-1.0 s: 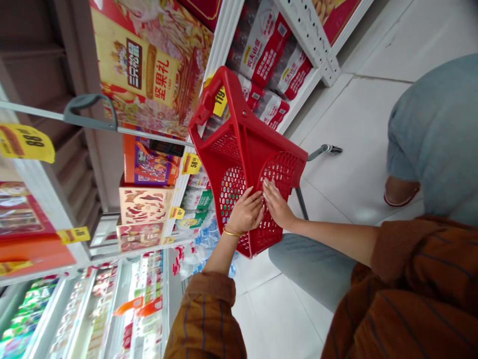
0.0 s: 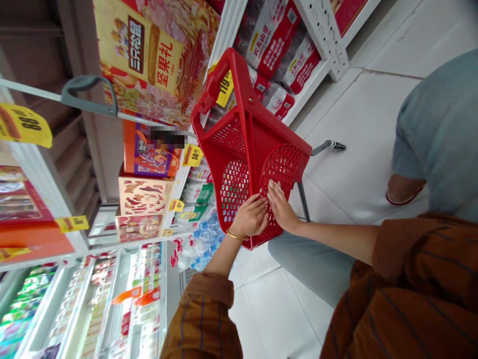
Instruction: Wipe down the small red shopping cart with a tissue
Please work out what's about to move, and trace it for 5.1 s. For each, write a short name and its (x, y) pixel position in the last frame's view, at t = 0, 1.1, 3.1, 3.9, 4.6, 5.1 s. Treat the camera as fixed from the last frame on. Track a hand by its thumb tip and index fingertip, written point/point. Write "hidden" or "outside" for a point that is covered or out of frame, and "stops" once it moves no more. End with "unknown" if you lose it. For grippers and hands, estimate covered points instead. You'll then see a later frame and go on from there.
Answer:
crumpled white tissue: (271, 187) (281, 191) hidden (276, 229) (274, 220) (273, 235)
left hand: (267, 216)/(272, 212) (276, 221)/(275, 217) (269, 235)/(271, 225) (271, 236)/(270, 227) (265, 239)/(270, 226) (264, 239)/(269, 225)
right hand: (271, 199)/(268, 183) (279, 204)/(278, 188) unknown

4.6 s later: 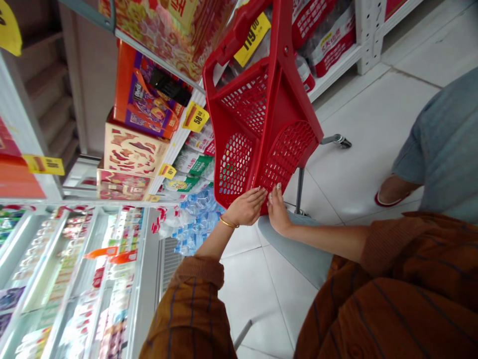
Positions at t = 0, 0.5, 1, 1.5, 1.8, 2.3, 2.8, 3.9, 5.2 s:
crumpled white tissue: (271, 196) (268, 210) (266, 194) (262, 204) (264, 192) (256, 205) (259, 211) (268, 216) (264, 207)
left hand: (261, 211)/(268, 199) (260, 211)/(268, 198) (256, 209)/(265, 195) (257, 209)/(265, 196) (252, 208)/(250, 191) (246, 214)/(248, 194) (246, 216)/(248, 195) (257, 219)/(247, 208) (253, 215)/(246, 207)
right hand: (271, 202)/(273, 184) (268, 214)/(269, 195) (266, 198)/(269, 180) (262, 219)/(260, 200) (264, 201)/(266, 182) (256, 211)/(258, 193) (259, 225)/(250, 218) (277, 221)/(267, 226) (275, 209)/(263, 214)

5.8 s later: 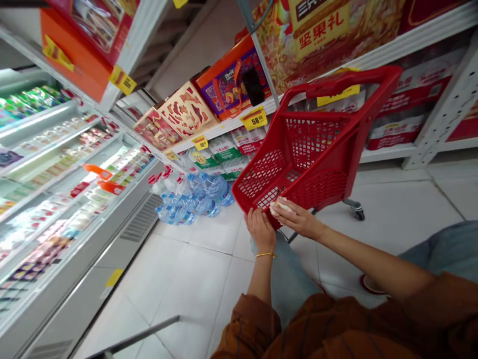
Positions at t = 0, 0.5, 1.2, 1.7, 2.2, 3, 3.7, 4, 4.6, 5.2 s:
small red shopping cart: (308, 158) (300, 160) (298, 159) (298, 162) (294, 166) (293, 164) (300, 157) (300, 157) (299, 157) (295, 163)
crumpled white tissue: (278, 207) (275, 200) (288, 192) (279, 196) (274, 196) (270, 194) (280, 187) (284, 182) (288, 181) (291, 179)
left hand: (263, 216)/(262, 208) (269, 210)/(270, 207) (271, 208)/(270, 208) (263, 209)/(264, 209) (258, 208)/(258, 209) (259, 201)/(258, 197) (273, 191)/(273, 192) (273, 191)/(273, 193) (271, 191)/(272, 193) (285, 185)/(287, 183)
right hand: (285, 219)/(272, 215) (279, 210)/(266, 206) (291, 196)/(280, 191) (281, 202)/(273, 195) (274, 203)/(268, 196) (272, 199)/(265, 193) (282, 192)/(274, 186) (286, 190)/(278, 183) (288, 185)/(284, 180) (293, 185)/(287, 181)

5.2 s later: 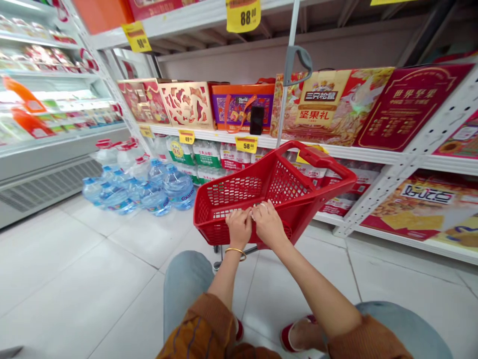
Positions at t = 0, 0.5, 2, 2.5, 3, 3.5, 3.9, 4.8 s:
small red shopping cart: (265, 197) (264, 199) (262, 208) (261, 210) (260, 210) (261, 209) (262, 211) (265, 213)
crumpled white tissue: (257, 209) (263, 212) (274, 224) (277, 225) (284, 225) (288, 226) (294, 228) (312, 237)
left hand: (249, 213)/(252, 211) (254, 213)/(250, 215) (266, 220)/(265, 222) (264, 221)/(258, 226) (258, 221)/(256, 222) (281, 221)/(285, 224) (285, 221)/(280, 223) (278, 222)/(274, 225)
right hand: (256, 216)/(253, 210) (265, 216)/(260, 208) (273, 225)/(270, 218) (278, 229)/(273, 219) (286, 229)/(281, 217) (287, 228)/(284, 219) (292, 232)/(287, 220) (312, 240)/(306, 226)

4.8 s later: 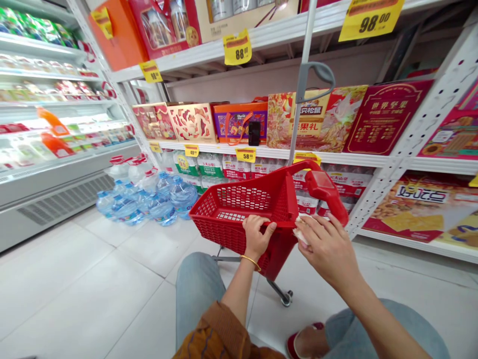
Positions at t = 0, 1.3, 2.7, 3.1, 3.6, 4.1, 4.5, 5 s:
crumpled white tissue: (301, 231) (303, 240) (323, 254) (304, 257) (304, 253) (307, 242) (309, 230) (293, 240)
left hand: (273, 222)/(270, 225) (292, 226)/(290, 227) (271, 225)/(274, 232) (266, 228)/(274, 227) (285, 244)/(297, 237) (284, 237)/(285, 248) (275, 235)/(277, 248) (269, 236)/(269, 251)
right hand: (301, 235)/(296, 222) (302, 244)/(295, 229) (316, 257)/(310, 243) (298, 258)/(293, 245) (296, 251)/(292, 244) (300, 242)/(296, 238) (303, 230)/(300, 216) (287, 234)/(281, 234)

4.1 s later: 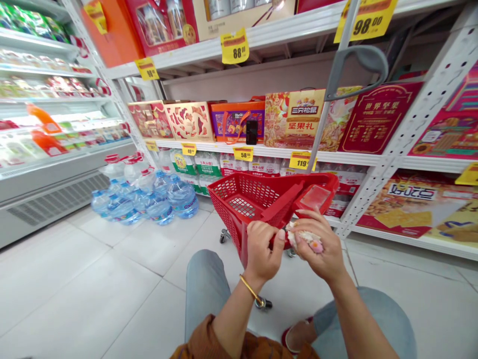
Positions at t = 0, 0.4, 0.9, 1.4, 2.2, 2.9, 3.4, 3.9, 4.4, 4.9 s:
small red shopping cart: (266, 209) (266, 209) (267, 207) (268, 206) (269, 207) (269, 208) (269, 206) (266, 203) (262, 200) (262, 203)
crumpled white tissue: (303, 237) (305, 226) (290, 235) (274, 239) (289, 221) (280, 228) (280, 225) (277, 214) (282, 216) (294, 215)
left hand: (281, 232)/(282, 243) (273, 231)/(274, 243) (266, 232)/(267, 246) (259, 228)/(258, 245) (251, 228)/(255, 241) (240, 228)/(244, 242) (239, 228)/(243, 221) (271, 229)/(269, 221) (267, 229)/(267, 221) (265, 229)/(264, 221)
right hand: (296, 237)/(293, 233) (299, 225)/(296, 212) (284, 230)/(278, 229) (270, 236)/(265, 236) (281, 220)/(278, 221) (272, 226)/(270, 226) (273, 230)/(269, 226) (277, 222)/(274, 216) (274, 228)/(269, 220) (283, 224)/(284, 213)

